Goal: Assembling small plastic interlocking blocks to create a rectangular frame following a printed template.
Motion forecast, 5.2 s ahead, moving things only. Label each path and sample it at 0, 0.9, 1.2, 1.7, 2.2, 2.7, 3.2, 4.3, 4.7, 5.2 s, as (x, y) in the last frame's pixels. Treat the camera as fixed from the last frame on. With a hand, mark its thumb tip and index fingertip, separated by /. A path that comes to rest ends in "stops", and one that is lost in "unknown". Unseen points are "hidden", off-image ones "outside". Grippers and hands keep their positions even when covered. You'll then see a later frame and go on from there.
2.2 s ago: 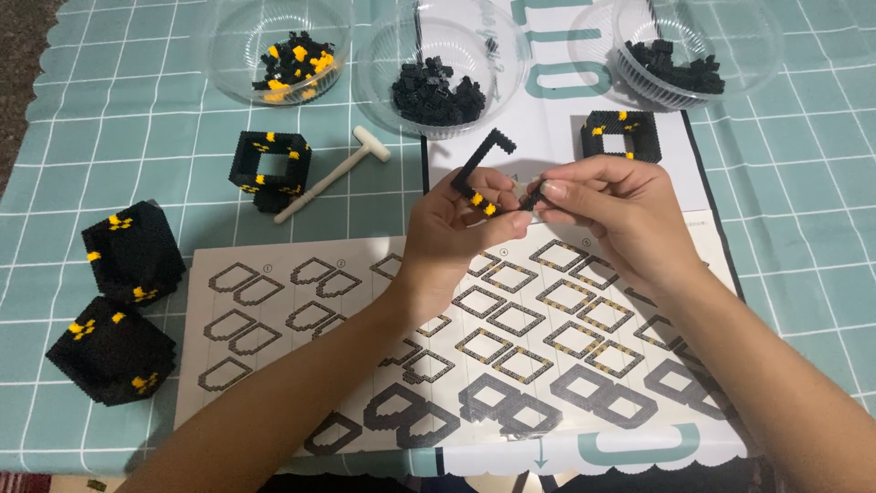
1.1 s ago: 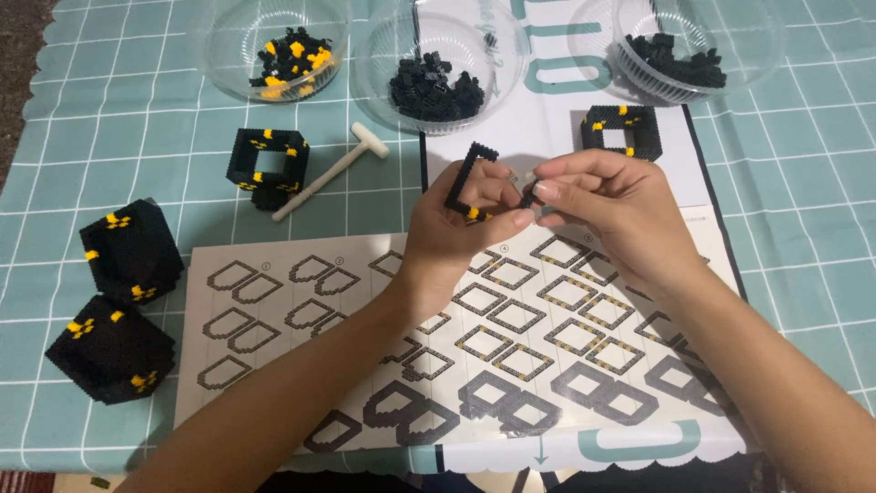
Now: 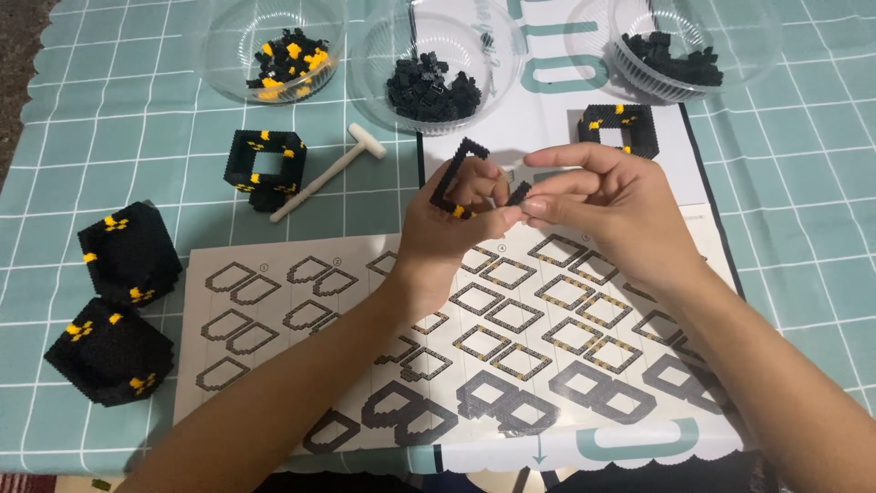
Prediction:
black and yellow partial block frame: (474, 189) (467, 178) (470, 179) (469, 177) (467, 178) (463, 177) (474, 171) stops
small black corner block piece: hidden hidden hidden hidden (643, 67) (563, 147) (539, 178) (522, 179) stops
left hand: (517, 214)/(496, 176) (507, 204)/(500, 174) (507, 204)/(497, 173) (508, 204)/(501, 175) (507, 203)/(517, 171) (503, 198)/(503, 174) (512, 205)/(507, 188) (511, 205)/(506, 188) (510, 206)/(504, 187) (507, 201)/(498, 184)
right hand: (530, 212)/(527, 166) (708, 48)/(678, 51) (701, 48)/(675, 54) (689, 56)/(672, 64) (658, 74)/(650, 62) (576, 157)/(552, 135) (549, 194)/(533, 168) (537, 195)/(523, 180) (537, 199)/(531, 179) (538, 196)/(530, 177)

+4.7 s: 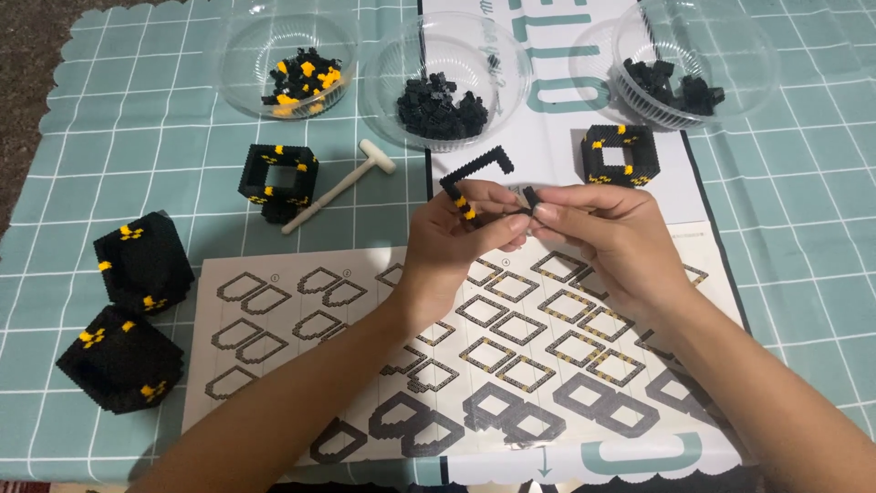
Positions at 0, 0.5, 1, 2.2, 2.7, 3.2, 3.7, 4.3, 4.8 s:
left hand: (517, 223)/(511, 205) (515, 218)/(505, 202) (513, 216)/(504, 199) (514, 217)/(500, 202) stops

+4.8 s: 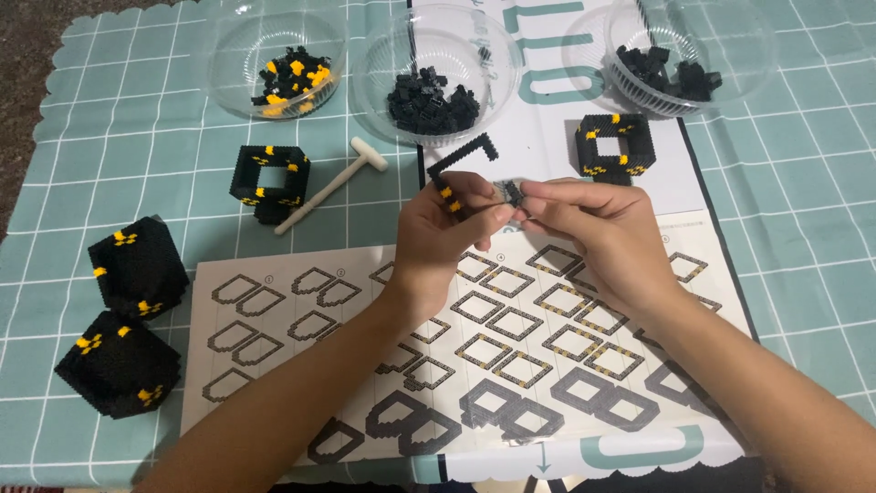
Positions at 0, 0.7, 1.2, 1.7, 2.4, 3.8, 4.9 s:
black and yellow partial block frame: (469, 179) (468, 180) (469, 180) (476, 181) (524, 189) (518, 173) (578, 149)
small black corner block piece: (513, 192) (512, 193) (513, 192) (519, 188) (561, 171) (546, 138) hidden
left hand: (503, 211)/(487, 195) (506, 210)/(489, 196) (506, 213)/(490, 197) (517, 214)/(503, 197) (482, 193)/(471, 165) (488, 187)/(478, 181) (310, 22)/(296, 23)
right hand: (535, 208)/(525, 187) (535, 208)/(525, 186) (535, 208)/(525, 185) (534, 204)/(526, 182) (569, 183)/(567, 132) (545, 186)/(538, 184) (624, 113)/(615, 148)

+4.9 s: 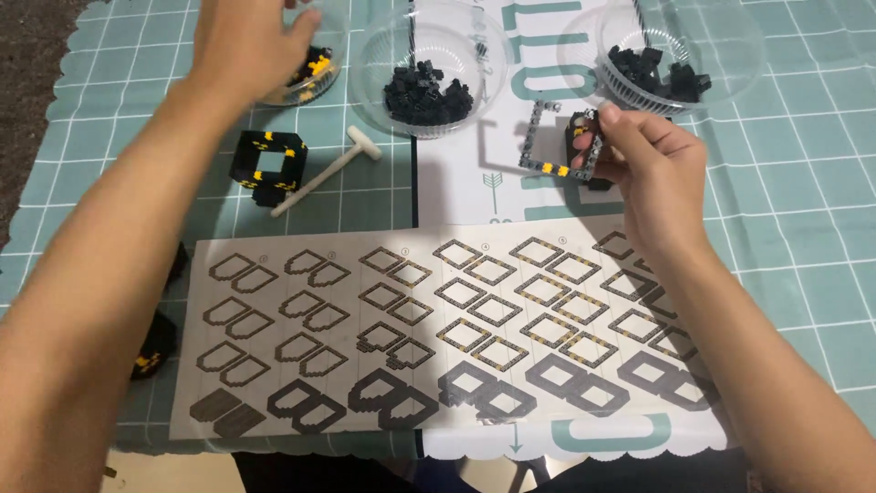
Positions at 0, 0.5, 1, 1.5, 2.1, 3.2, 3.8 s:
black and yellow partial block frame: (560, 142) (567, 137) (555, 147) (545, 153) (535, 172) stops
left hand: (312, 13)/(299, 14) (293, 32)/(302, 30) (282, 75)/(308, 61) (291, 75)/(315, 66) (311, 69)/(311, 75) (296, 62)/(312, 59) (266, 68)/(295, 30)
right hand: (603, 109)/(595, 142) (612, 104)/(599, 129) (598, 113)/(586, 139) (592, 121)/(577, 140) (570, 139)/(556, 134) (565, 142)/(552, 141) (565, 142)/(553, 143)

